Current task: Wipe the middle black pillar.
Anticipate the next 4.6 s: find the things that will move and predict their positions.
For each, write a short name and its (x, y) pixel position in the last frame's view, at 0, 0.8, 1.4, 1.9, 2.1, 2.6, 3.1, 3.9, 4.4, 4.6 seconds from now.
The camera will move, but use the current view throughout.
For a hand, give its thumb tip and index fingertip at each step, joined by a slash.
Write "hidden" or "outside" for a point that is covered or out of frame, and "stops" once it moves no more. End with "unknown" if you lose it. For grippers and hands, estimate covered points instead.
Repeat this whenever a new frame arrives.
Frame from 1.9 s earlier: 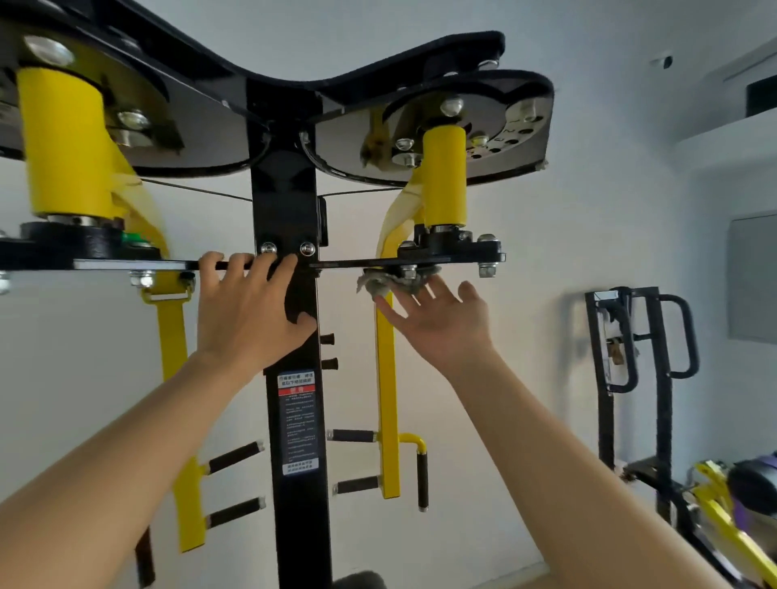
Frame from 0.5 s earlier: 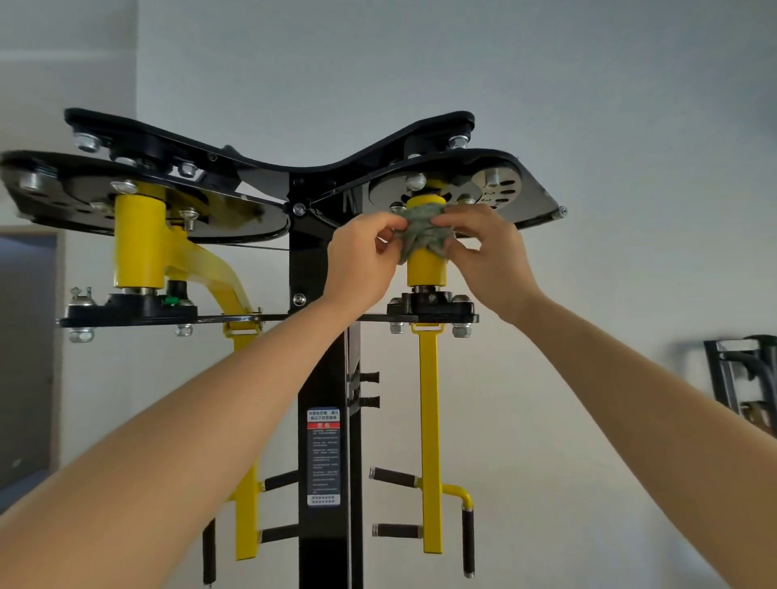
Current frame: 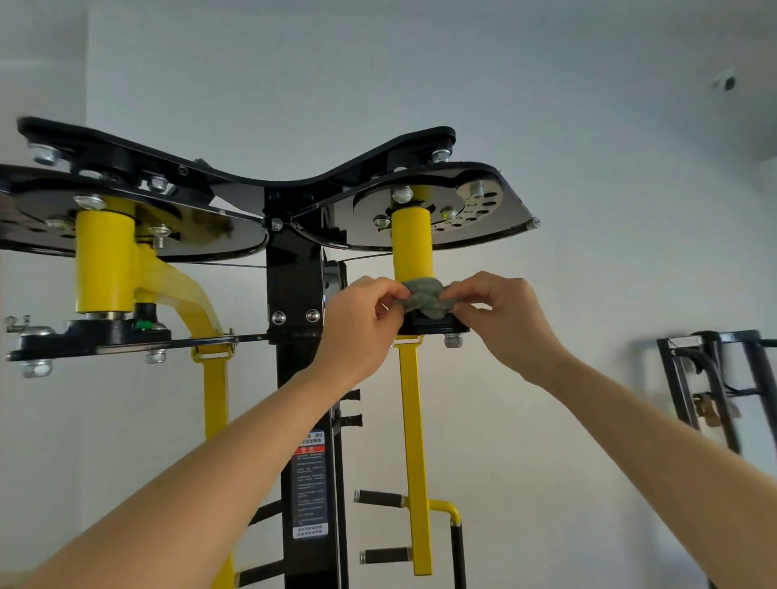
green striped cleaning cloth: (425, 299) (484, 181) (491, 274) (333, 284) (331, 274) (348, 245) (372, 248) (346, 222) (447, 290) (474, 282)
left hand: (398, 305)/(407, 295) (481, 176)/(474, 153) (506, 246)/(502, 235) (336, 259)/(328, 254) (323, 261)/(316, 253) (334, 234)/(338, 234) (360, 244)/(355, 230) (341, 211)/(328, 206) (447, 256)/(437, 254) (459, 262)/(450, 257)
right hand: (459, 305)/(443, 299) (504, 184)/(491, 163) (512, 269)/(514, 254) (413, 201)/(394, 197) (392, 185)/(367, 155) (397, 197)/(364, 170) (403, 197)/(368, 168) (403, 212)/(372, 170) (446, 301)/(436, 257) (494, 300)/(486, 262)

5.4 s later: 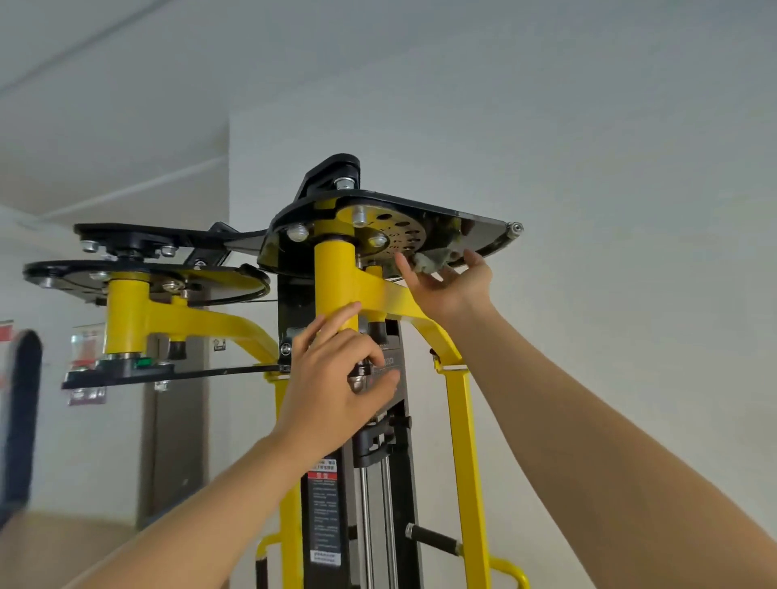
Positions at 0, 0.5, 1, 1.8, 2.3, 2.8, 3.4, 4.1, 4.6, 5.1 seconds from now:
green striped cleaning cloth: (437, 260) (467, 252) (477, 247) (417, 182) (452, 203) (454, 313) (382, 303) (418, 310) (449, 357) (443, 331)
left hand: (393, 368)/(379, 371) (403, 382)/(381, 371) (401, 370)/(384, 369) (403, 379)/(388, 365) (401, 377)/(385, 372) (395, 378)/(383, 370) (393, 374)/(380, 368) (458, 333)/(432, 325) (443, 327)/(433, 334) (410, 288)/(431, 294)
right hand: (454, 246)/(425, 250) (516, 234)/(466, 234) (487, 238)/(473, 234) (399, 180)/(385, 181) (442, 204)/(439, 206) (462, 298)/(452, 292) (389, 304)/(375, 276) (427, 314)/(416, 296) (455, 320)/(466, 325) (458, 306)/(463, 303)

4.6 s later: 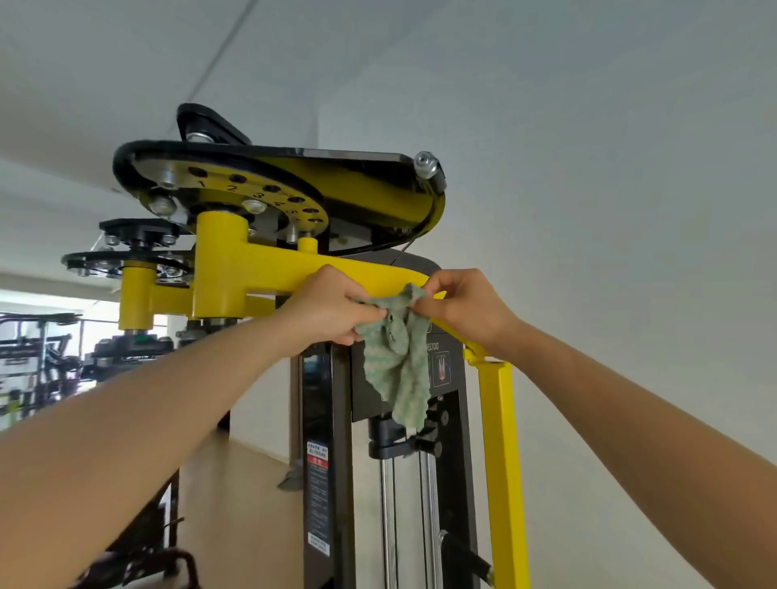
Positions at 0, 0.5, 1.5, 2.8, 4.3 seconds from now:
green striped cleaning cloth: (397, 350) (400, 315) (415, 298) (477, 334) (304, 291)
left hand: (386, 311)/(374, 320) (346, 263)/(367, 268) (407, 289)/(381, 264) (477, 316)/(467, 301) (285, 294)/(277, 246)
right hand: (411, 302)/(427, 308) (435, 283)/(439, 279) (418, 304)/(421, 273) (481, 338)/(477, 322) (315, 296)/(317, 251)

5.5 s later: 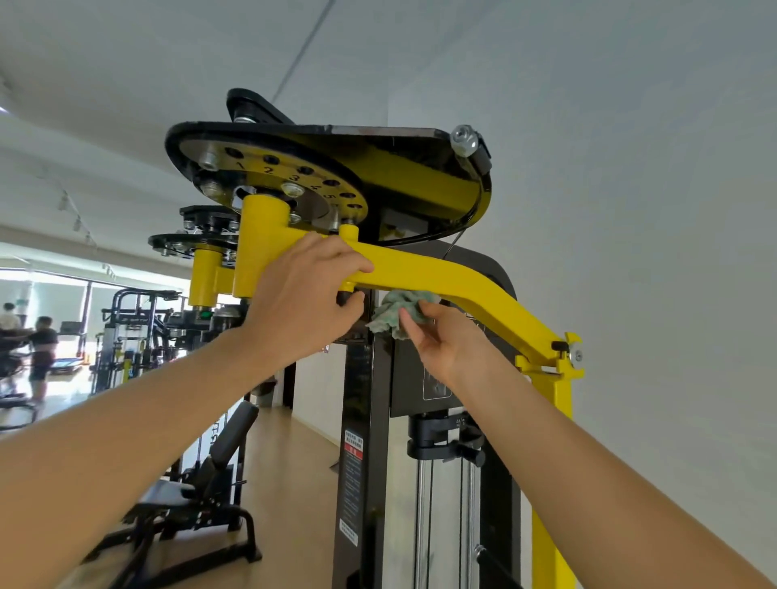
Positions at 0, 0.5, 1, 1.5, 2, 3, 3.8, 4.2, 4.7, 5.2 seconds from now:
green striped cleaning cloth: (401, 311) (382, 302) (442, 309) (407, 303) (461, 314) (466, 317) (474, 321) (532, 358) (506, 289) (528, 304)
left hand: (360, 288)/(369, 265) (362, 332)/(356, 262) (352, 334)/(354, 258) (358, 329)/(360, 254) (367, 326)/(356, 269) (434, 292)/(428, 248) stops
right hand: (414, 302)/(410, 299) (439, 283)/(393, 288) (500, 302)/(453, 302) (460, 287)/(419, 290) (521, 298)/(475, 308) (526, 314)/(481, 315) (529, 319)/(489, 319) (579, 354)/(540, 348) (514, 282)/(505, 280) (535, 317)/(517, 306)

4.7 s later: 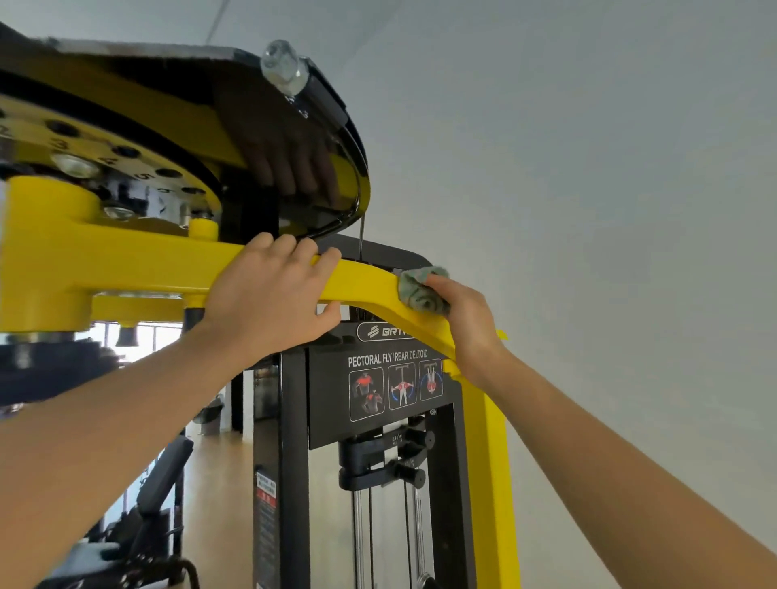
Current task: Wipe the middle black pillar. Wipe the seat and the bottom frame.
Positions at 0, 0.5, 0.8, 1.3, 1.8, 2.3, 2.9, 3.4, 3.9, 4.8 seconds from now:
green striped cleaning cloth: (420, 289) (451, 304) (463, 357) (481, 530) outside outside outside (302, 558) (298, 481) (287, 490)
left hand: (334, 297)/(315, 247) (334, 300)/(318, 249) (342, 300)/(325, 245) (472, 501)/(461, 484) outside outside outside (275, 522)/(277, 525) (281, 465)/(273, 443) (281, 475)/(265, 448)
right hand: (428, 280)/(419, 279) (459, 318)/(439, 306) (476, 362)/(458, 364) (500, 510)/(502, 504) outside outside outside (340, 502)/(339, 490) (304, 496)/(310, 458) (296, 504)/(300, 451)

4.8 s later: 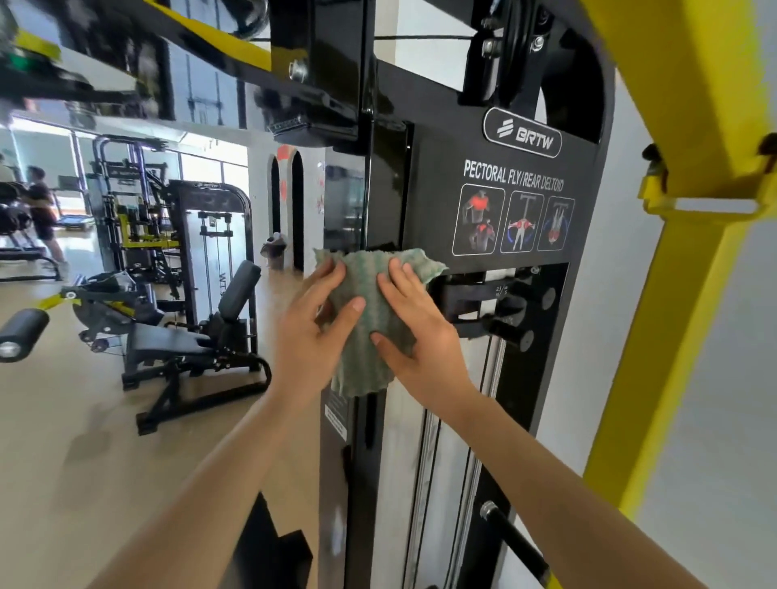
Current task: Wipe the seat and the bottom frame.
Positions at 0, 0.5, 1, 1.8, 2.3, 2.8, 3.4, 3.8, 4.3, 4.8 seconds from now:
green striped cleaning cloth: (368, 318) (359, 430) (366, 524) outside outside outside (361, 578) outside (313, 568) outside
left hand: (362, 299)/(341, 263) (362, 430)/(338, 395) (360, 536)/(345, 508) outside outside outside (356, 579)/(346, 582) outside outside outside
right hand: (378, 337)/(386, 275) (379, 413)/(389, 362) (377, 500)/(378, 478) outside (371, 587)/(362, 561) outside/(358, 586) (372, 577)/(368, 564) outside outside/(304, 570) outside

